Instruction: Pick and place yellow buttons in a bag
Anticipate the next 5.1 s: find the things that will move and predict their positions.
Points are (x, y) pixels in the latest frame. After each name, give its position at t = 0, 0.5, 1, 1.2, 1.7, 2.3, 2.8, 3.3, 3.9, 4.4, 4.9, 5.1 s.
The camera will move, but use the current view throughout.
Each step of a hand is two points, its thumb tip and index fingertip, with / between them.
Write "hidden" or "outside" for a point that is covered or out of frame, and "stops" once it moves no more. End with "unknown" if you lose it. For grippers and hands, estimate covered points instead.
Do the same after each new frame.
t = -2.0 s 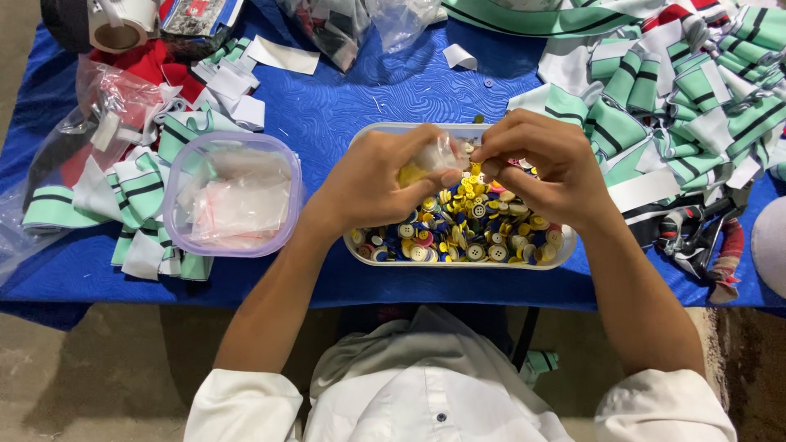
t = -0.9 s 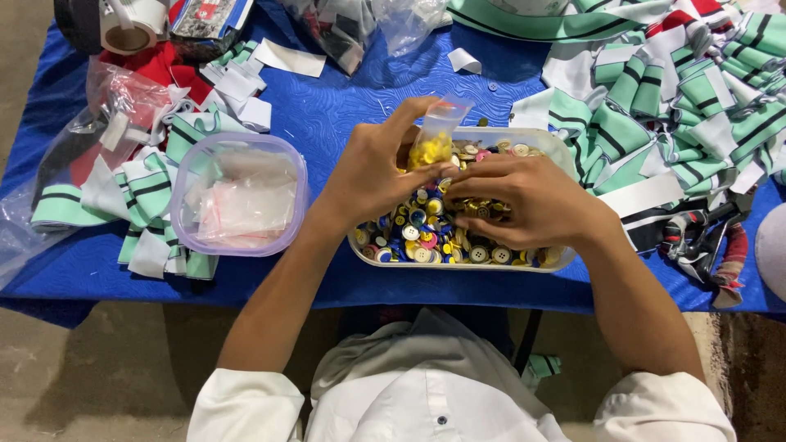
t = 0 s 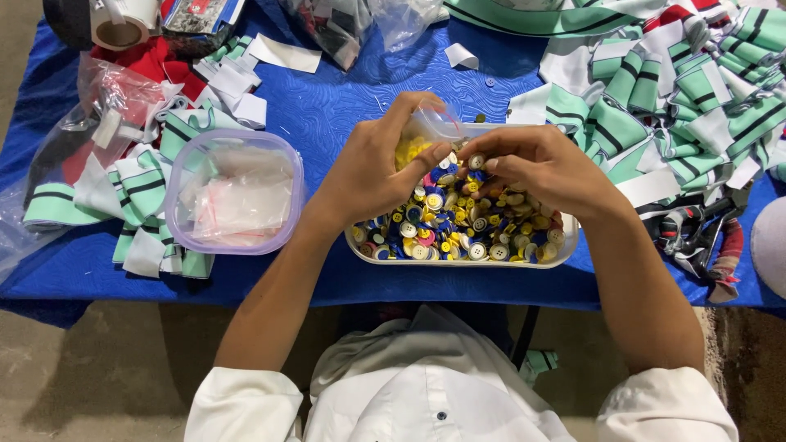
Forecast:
small clear zip bag of yellow buttons: (425, 138) (427, 139) (427, 148) (434, 153) (433, 159) (437, 136) (435, 136) (435, 140) (435, 142) (442, 159) (439, 169) (440, 165)
left hand: (449, 151)/(444, 107) (450, 156)/(447, 113) (456, 167)/(453, 120) (453, 170)/(458, 132) (454, 182)/(464, 134) (448, 170)/(453, 96) (448, 163)/(462, 96) (448, 163)/(460, 98) (451, 165)/(462, 104) (459, 177)/(455, 155) (459, 190)/(460, 166) (457, 187)/(462, 156)
right hand: (488, 160)/(460, 148) (488, 163)/(464, 149) (486, 169)/(467, 165) (495, 157)/(477, 153) (488, 154)/(474, 137) (474, 228)/(458, 198) (480, 186)/(454, 179) (487, 157)/(469, 173) (489, 178)/(469, 170) (490, 174)/(481, 172) (483, 166)/(476, 147) (496, 141)/(484, 128)

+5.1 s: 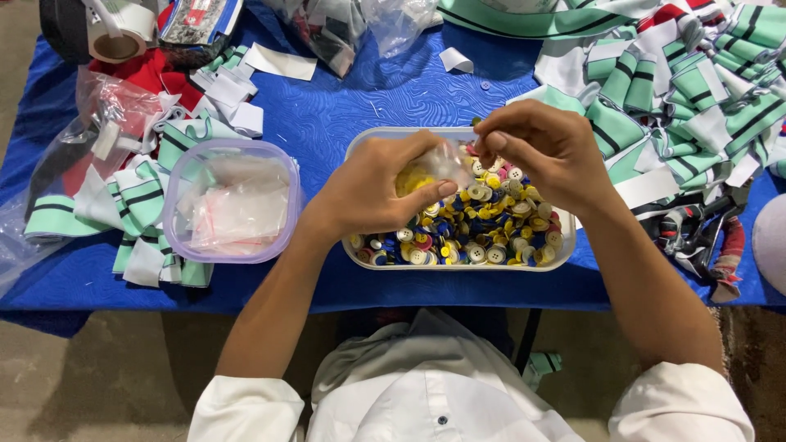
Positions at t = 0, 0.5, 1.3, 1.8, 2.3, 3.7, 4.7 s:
small clear zip bag of yellow buttons: (434, 168) (432, 145) (430, 137) (428, 132) (433, 146) (424, 151) (426, 162)
left hand: (451, 189)/(455, 158) (433, 178)/(447, 121) (434, 169)/(440, 113) (432, 162)/(441, 111) (444, 171)/(445, 136) (445, 174)/(451, 122) (450, 177)/(449, 152)
right hand: (489, 142)/(476, 130) (462, 169)/(450, 163) (462, 178)/(450, 169) (459, 176)/(451, 170) (461, 177)/(446, 171) (470, 190)/(461, 182) (482, 143)/(474, 131)

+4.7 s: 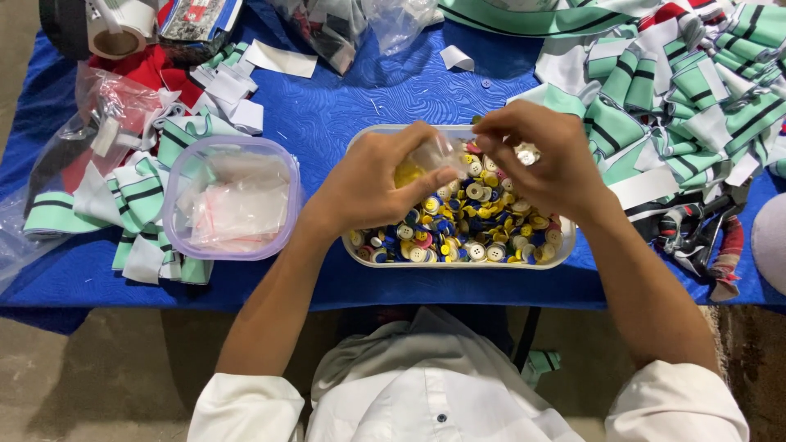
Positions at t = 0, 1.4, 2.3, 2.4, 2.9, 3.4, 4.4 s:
small clear zip bag of yellow buttons: (427, 160) (429, 144) (429, 146) (429, 146) (430, 148) (429, 159) (430, 155)
left hand: (452, 175)/(451, 149) (437, 173)/(448, 125) (436, 173)/(449, 124) (434, 173)/(446, 125) (433, 174)/(453, 126) (449, 176)/(451, 147) (447, 177)/(450, 132)
right hand: (483, 140)/(476, 129) (469, 186)/(451, 171) (483, 160)/(463, 158) (481, 165)/(460, 160) (479, 164)/(461, 156) (477, 163)/(465, 150) (490, 145)/(474, 131)

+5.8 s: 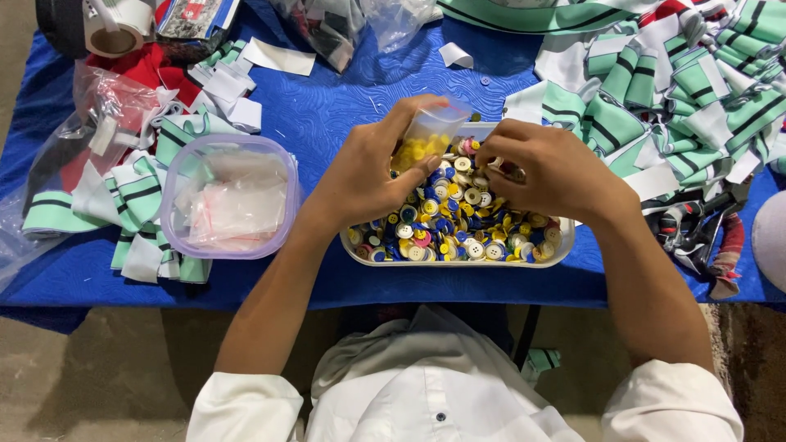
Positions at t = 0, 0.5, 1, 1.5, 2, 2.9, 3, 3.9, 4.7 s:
small clear zip bag of yellow buttons: (427, 136) (430, 144) (432, 167) (431, 143) (434, 143) (431, 166) (431, 168) (434, 138) (431, 132)
left hand: (437, 166)/(446, 98) (443, 167)/(453, 100) (454, 189)/(452, 161) (435, 175)/(455, 109) (441, 174)/(449, 113) (453, 181)/(461, 151) (455, 182)/(463, 153) (445, 179)/(443, 114) (446, 170)/(441, 105)
right hand: (489, 179)/(481, 165) (489, 148)/(478, 143) (470, 162)/(463, 160) (490, 157)/(482, 145) (480, 163)/(473, 153) (473, 173)/(462, 162) (473, 168)/(460, 162) (503, 183)/(485, 177) (477, 205)/(459, 185)

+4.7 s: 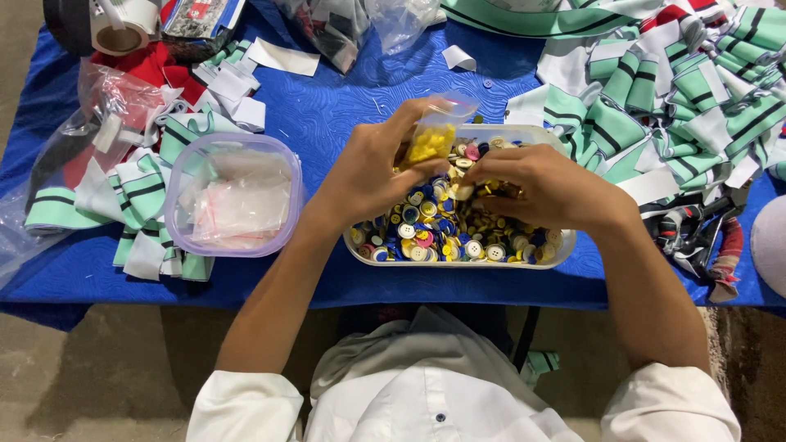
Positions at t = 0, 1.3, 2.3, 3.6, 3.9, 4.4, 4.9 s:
small clear zip bag of yellow buttons: (436, 133) (433, 139) (432, 140) (430, 137) (427, 140) (430, 153) (433, 169)
left hand: (450, 171)/(446, 107) (442, 170)/(451, 117) (451, 169)/(450, 133) (448, 161)/(449, 115) (447, 162)/(448, 115) (455, 170)/(452, 137) (456, 190)/(459, 161)
right hand: (479, 207)/(462, 186) (489, 171)/(467, 161) (489, 159)/(469, 154) (511, 155)/(467, 132) (507, 155)/(467, 138) (491, 153)/(471, 144) (481, 174)/(453, 161)

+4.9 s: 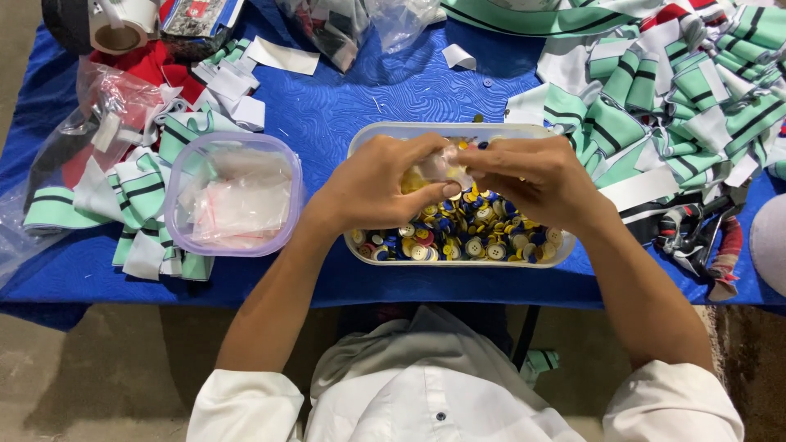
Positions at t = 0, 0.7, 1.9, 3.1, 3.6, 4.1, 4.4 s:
small clear zip bag of yellow buttons: (432, 168) (438, 139) (438, 164) (440, 134) (437, 136) stops
left hand: (456, 189)/(458, 160) (445, 167)/(455, 110) (458, 186)/(471, 150) (441, 163)/(456, 103) stops
right hand: (481, 173)/(453, 160) (498, 151)/(476, 156) (482, 155)/(476, 146) (487, 193)/(472, 180) (503, 166)/(483, 153) (500, 167)/(487, 154) (491, 173)/(480, 164)

